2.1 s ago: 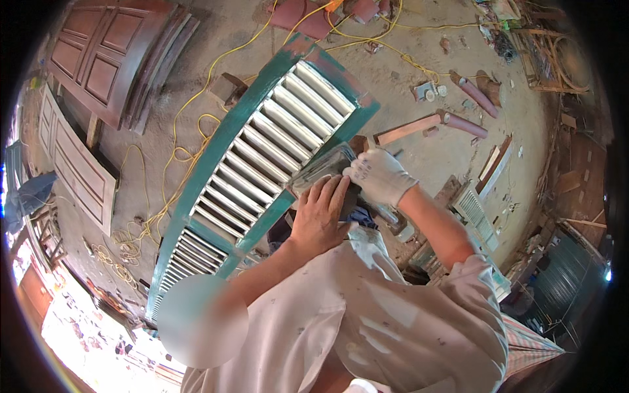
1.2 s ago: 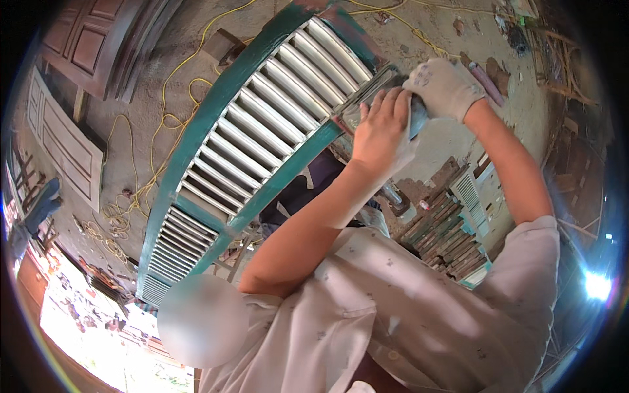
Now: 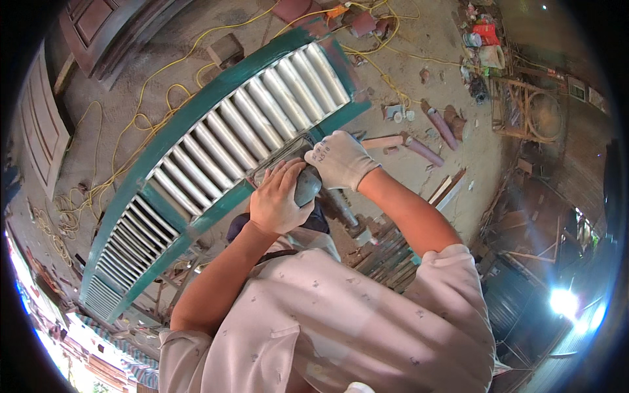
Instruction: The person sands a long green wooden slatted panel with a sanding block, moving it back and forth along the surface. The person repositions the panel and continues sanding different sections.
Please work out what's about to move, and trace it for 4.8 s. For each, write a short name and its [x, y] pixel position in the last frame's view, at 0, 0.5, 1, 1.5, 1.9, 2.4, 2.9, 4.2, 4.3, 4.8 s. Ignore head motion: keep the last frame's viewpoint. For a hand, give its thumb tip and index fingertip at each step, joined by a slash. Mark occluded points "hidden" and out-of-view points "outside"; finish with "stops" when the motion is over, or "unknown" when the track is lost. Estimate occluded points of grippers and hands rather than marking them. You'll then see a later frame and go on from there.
grey corded electric sander: [296, 175] [367, 128] [325, 150] [357, 132] [354, 134] [332, 146] [359, 128] [367, 128] [346, 145] [248, 213]
left hand: [308, 195]/[303, 163] [382, 145]/[378, 113] [340, 176]/[332, 140] [375, 157]/[366, 117] [373, 154]/[360, 116] [344, 168]/[337, 134] [375, 144]/[367, 113] [383, 147]/[377, 111] [363, 163]/[355, 126] [262, 237]/[238, 206]
right hand: [319, 166]/[322, 164] [383, 118]/[380, 115] [345, 145]/[346, 142] [381, 122]/[376, 119] [379, 129]/[372, 117] [353, 138]/[350, 134] [380, 118]/[375, 115] [393, 120]/[385, 112] [375, 132]/[369, 127] [270, 202]/[272, 199]

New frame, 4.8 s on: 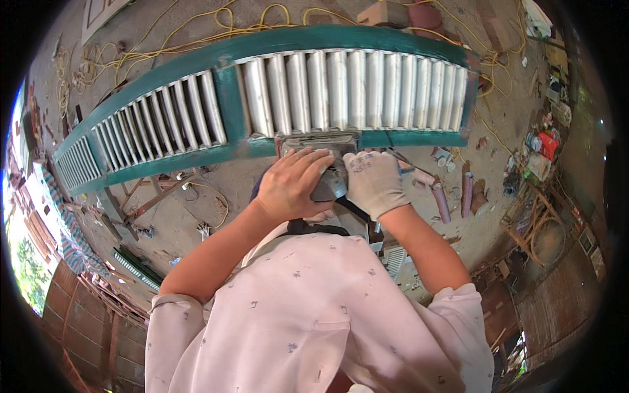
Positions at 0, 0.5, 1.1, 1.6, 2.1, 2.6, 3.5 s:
grey corded electric sander: [324, 167] [308, 169] [420, 161] [356, 165] [310, 172] [305, 173] [295, 172]
left hand: [325, 199]/[330, 156] [306, 195]/[310, 159] [426, 185]/[435, 152] [360, 195]/[365, 155] [313, 199]/[312, 161] [312, 205]/[308, 163] [298, 201]/[296, 162]
right hand: [351, 171]/[352, 169] [336, 174]/[338, 171] [442, 166]/[442, 159] [383, 171]/[383, 166] [336, 181]/[323, 149] [320, 192]/[313, 149] [313, 184]/[304, 149]

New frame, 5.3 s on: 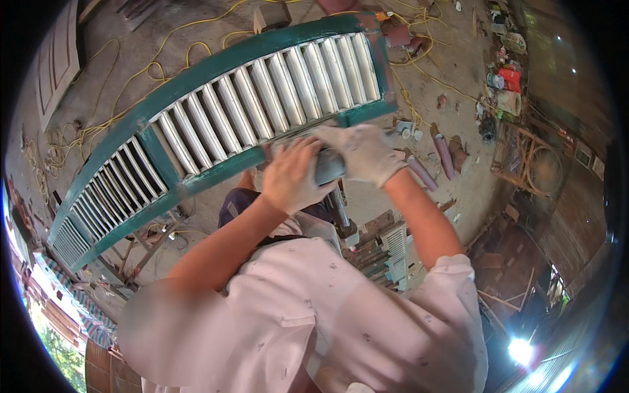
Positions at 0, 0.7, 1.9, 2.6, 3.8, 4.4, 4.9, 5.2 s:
grey corded electric sander: [316, 157] [328, 148] [376, 221] [427, 143] [396, 46] [412, 89] [408, 90] [396, 22]
left hand: [327, 181]/[315, 144] [341, 174]/[333, 131] [254, 179]/[271, 144] [202, 200]/[199, 172] [181, 91]/[154, 88] stops
right hand: [334, 157]/[313, 135] [354, 142]/[331, 122] [377, 237]/[376, 233] [418, 154]/[431, 151] [387, 62]/[404, 68] [405, 93]/[436, 81] [403, 97]/[432, 80] [393, 29]/[423, 15]

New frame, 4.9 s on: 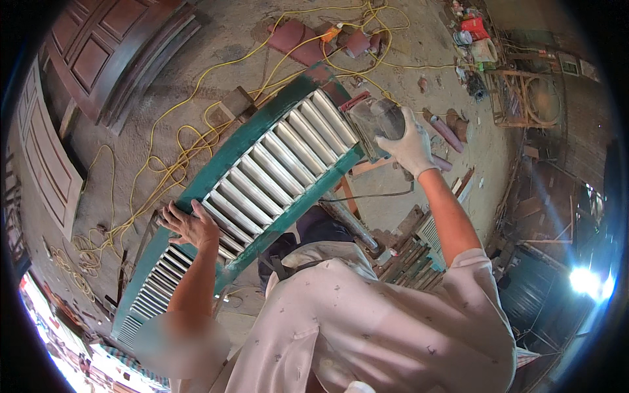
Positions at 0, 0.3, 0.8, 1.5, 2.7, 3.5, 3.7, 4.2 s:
grey corded electric sander: [379, 124] [341, 65] [385, 136] [354, 88] [204, 141] [160, 219] [185, 187] [279, 87]
left hand: [193, 201]/[170, 202] [192, 200]/[169, 201] [192, 201]/[169, 202] [190, 201]/[167, 203] [211, 205]/[180, 209] [176, 241]/[153, 215] [192, 209]/[181, 191] [281, 109]/[264, 88]
right hand: [377, 134]/[397, 102] [341, 76]/[363, 43] [383, 148]/[406, 118] [357, 102]/[378, 67] [214, 149]/[199, 101] [174, 231]/[150, 205] [198, 201]/[180, 169] [293, 101]/[278, 72]

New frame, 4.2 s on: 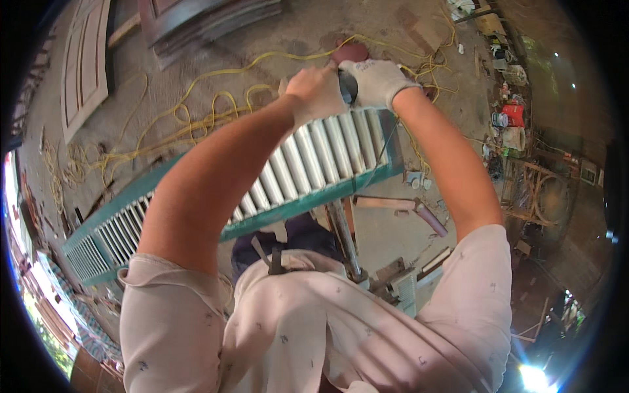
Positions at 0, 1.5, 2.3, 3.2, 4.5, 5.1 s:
grey corded electric sander: [345, 86] [336, 91] [348, 88] [342, 76] [373, 85] [388, 90]
left hand: [340, 105]/[331, 82] [335, 106]/[335, 71] [342, 99]/[344, 67] [342, 85]/[352, 55] [377, 75]/[385, 64] [377, 84]/[384, 69]
right hand: [352, 103]/[349, 75] [364, 164]/[371, 162] [324, 185]/[329, 190] [362, 73]/[360, 68] [381, 90]/[392, 85] [382, 93]/[391, 84]

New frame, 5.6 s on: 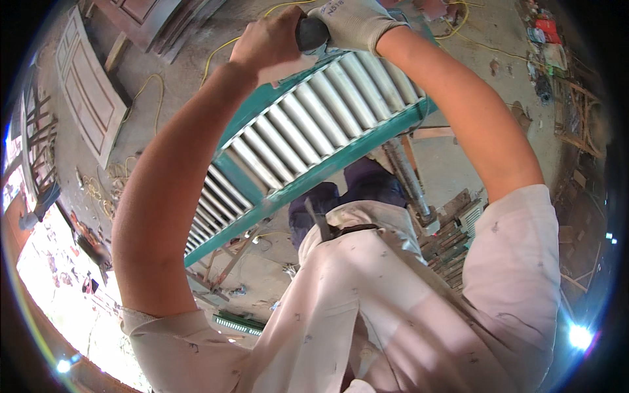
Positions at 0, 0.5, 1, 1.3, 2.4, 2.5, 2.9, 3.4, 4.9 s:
grey corded electric sander: [311, 37] [206, 127] [219, 120] [254, 91] [273, 74] [256, 86] [213, 132] [255, 101] hidden
left hand: [307, 53]/[302, 24] [215, 137]/[200, 104] [233, 139]/[211, 107] [259, 114]/[238, 80] [270, 99]/[252, 58] [255, 108]/[234, 70] [218, 146]/[194, 110] [252, 117]/[229, 86] [421, 5]/outside
right hand: [326, 29]/[325, 26] [216, 105]/[215, 97] [232, 123]/[223, 97] [264, 102]/[255, 69] [286, 87]/[276, 54] [271, 96]/[261, 64] [225, 117]/[224, 99] [260, 87]/[255, 68] [412, 0]/outside

